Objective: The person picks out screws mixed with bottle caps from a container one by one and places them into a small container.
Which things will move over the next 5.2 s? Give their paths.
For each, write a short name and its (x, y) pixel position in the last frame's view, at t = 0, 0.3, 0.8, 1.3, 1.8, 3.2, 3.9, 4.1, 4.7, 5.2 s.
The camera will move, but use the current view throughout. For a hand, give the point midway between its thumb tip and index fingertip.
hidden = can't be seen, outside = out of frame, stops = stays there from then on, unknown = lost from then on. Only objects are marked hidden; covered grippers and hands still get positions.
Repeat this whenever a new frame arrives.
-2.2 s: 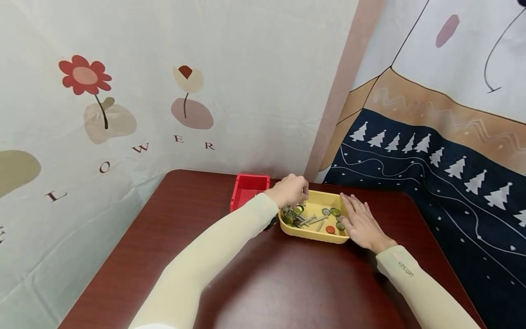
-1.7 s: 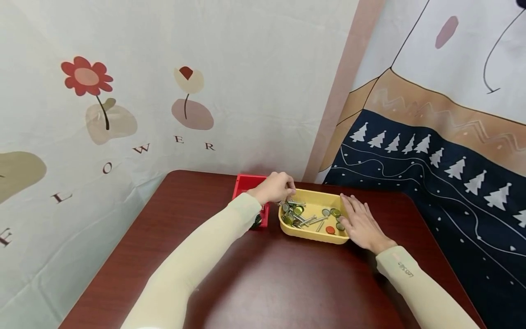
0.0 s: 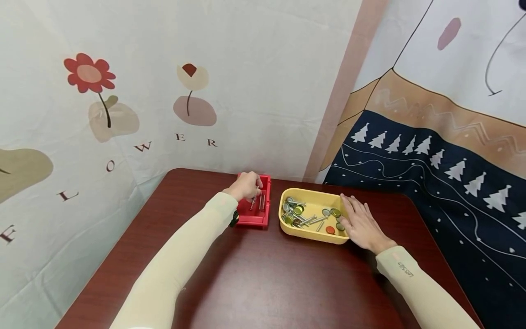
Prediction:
left hand: (254, 190) (253, 190) (252, 189) (258, 185) (272, 188) (304, 215) (300, 222) (299, 223) (299, 219) (303, 215)

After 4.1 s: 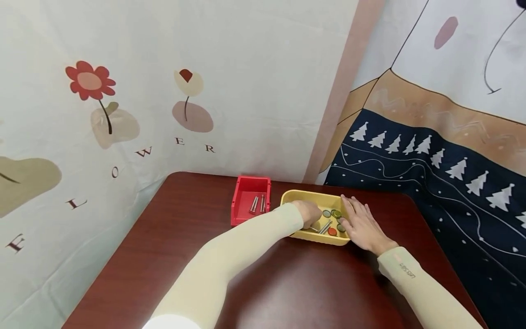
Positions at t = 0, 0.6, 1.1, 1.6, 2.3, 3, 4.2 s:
silver screw: hidden hidden hidden (303, 204) (291, 201) (276, 192) (255, 191)
left hand: (300, 224) (300, 221) (303, 217) (301, 209) (289, 202) (273, 194) (250, 191)

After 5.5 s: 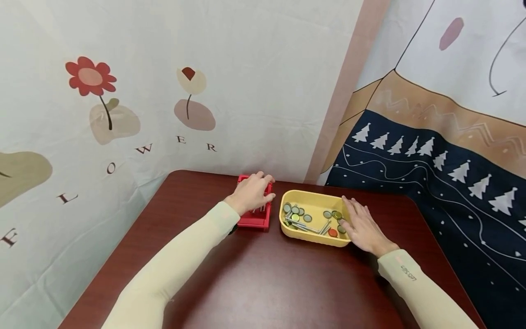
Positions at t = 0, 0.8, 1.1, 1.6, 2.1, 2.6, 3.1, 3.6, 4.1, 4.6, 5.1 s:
left hand: (267, 189) (294, 206) (302, 216) (305, 225) (300, 224) (297, 223) (293, 219) (296, 214) (290, 220) (288, 219) (292, 211)

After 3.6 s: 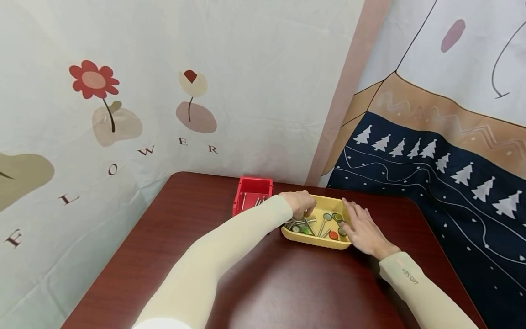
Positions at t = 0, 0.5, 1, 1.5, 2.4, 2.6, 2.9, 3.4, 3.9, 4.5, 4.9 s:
silver screw: hidden hidden hidden (299, 208) (279, 194) (271, 190) (261, 190) (257, 195) (253, 202) stops
left hand: (297, 216) (291, 222) (289, 221) (293, 212) (275, 196) (267, 193) (257, 191) (253, 194) (248, 198) (250, 197) (253, 196)

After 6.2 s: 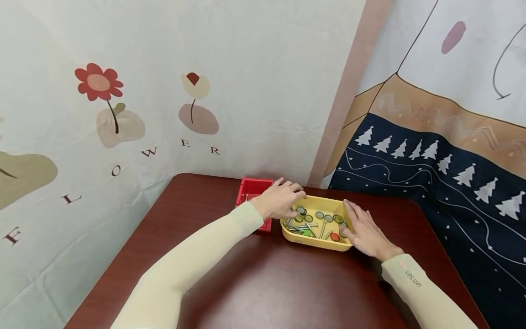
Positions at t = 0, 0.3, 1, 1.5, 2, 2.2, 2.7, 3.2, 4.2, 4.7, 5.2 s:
silver screw: hidden hidden hidden hidden hidden hidden hidden hidden (315, 210) (305, 204) (289, 196)
left hand: (295, 207) (305, 216) (319, 234) (317, 235) (309, 226) (306, 222) (304, 224) (309, 228) (308, 216) (300, 209) (286, 196)

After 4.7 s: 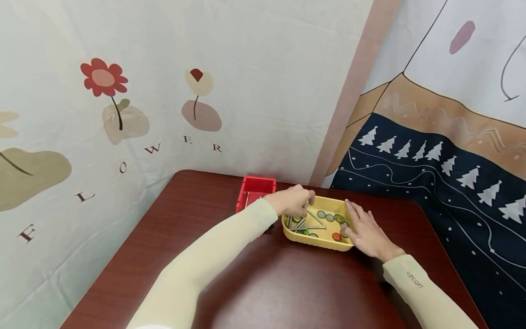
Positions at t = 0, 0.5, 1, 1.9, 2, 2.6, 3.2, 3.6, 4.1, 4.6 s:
silver screw: (307, 203) (291, 195) (274, 187) (259, 194) (258, 195) (255, 199) (254, 199) stops
left hand: (302, 208) (289, 195) (272, 187) (254, 192) (254, 194) (255, 197) (261, 188) (283, 190) (298, 206) (301, 222)

